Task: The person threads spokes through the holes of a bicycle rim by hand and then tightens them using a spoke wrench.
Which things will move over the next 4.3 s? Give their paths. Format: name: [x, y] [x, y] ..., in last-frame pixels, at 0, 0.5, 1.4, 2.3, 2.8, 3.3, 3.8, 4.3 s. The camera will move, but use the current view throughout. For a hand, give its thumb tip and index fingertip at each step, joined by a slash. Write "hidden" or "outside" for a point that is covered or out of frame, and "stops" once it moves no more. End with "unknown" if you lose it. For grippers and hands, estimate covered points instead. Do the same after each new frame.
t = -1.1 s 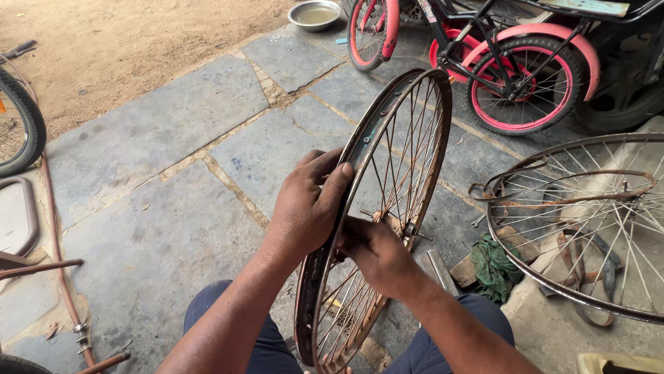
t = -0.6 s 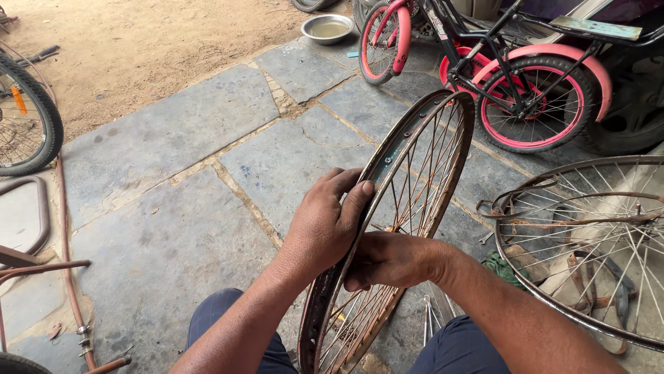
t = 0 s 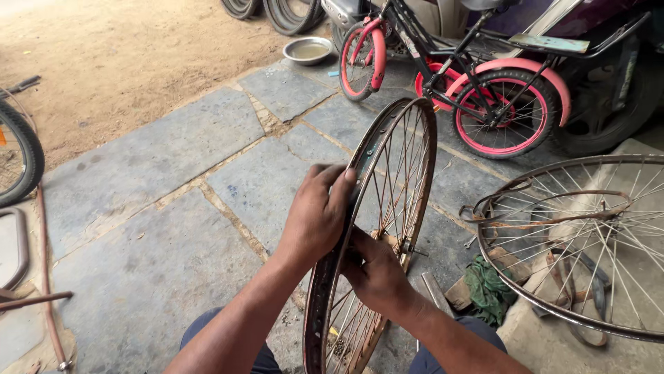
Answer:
rusty spoked bicycle wheel: [373, 241] [354, 248] [361, 246] [363, 251] [365, 250] [372, 238] stops
small metal spoke wrench: hidden [343, 204] hidden hidden [369, 240] hidden hidden hidden
left hand: [348, 172]/[348, 171] [316, 215]/[317, 198] [317, 218]/[324, 197] [327, 222]/[329, 201] [339, 213]/[344, 194] [343, 201]/[344, 184] [341, 193]/[340, 178] [348, 185]/[345, 172]
right hand: [341, 258]/[335, 241] [346, 195]/[336, 195] [336, 227]/[322, 223] [323, 234]/[345, 223] [349, 228]/[361, 219] [340, 250]/[336, 247] [337, 251]/[336, 238] [346, 235]/[345, 232]

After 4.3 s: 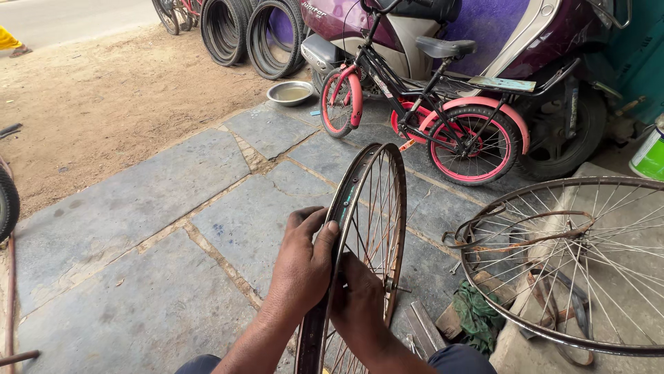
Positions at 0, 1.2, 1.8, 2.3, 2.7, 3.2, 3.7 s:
small metal spoke wrench: hidden [340, 270] [339, 273] [339, 275] [341, 276] [356, 280] [372, 283]
left hand: [331, 225]/[328, 212] [329, 209]/[328, 197] [329, 209]/[328, 199] [336, 200]/[333, 193] [336, 196]/[330, 188] [334, 195]/[332, 189] [355, 236]/[337, 233]
right hand: [332, 273]/[331, 269] [341, 274]/[342, 268] [314, 297]/[326, 270] [321, 286]/[332, 268] [324, 286]/[321, 277] [330, 279]/[332, 268] [380, 295]/[380, 283]

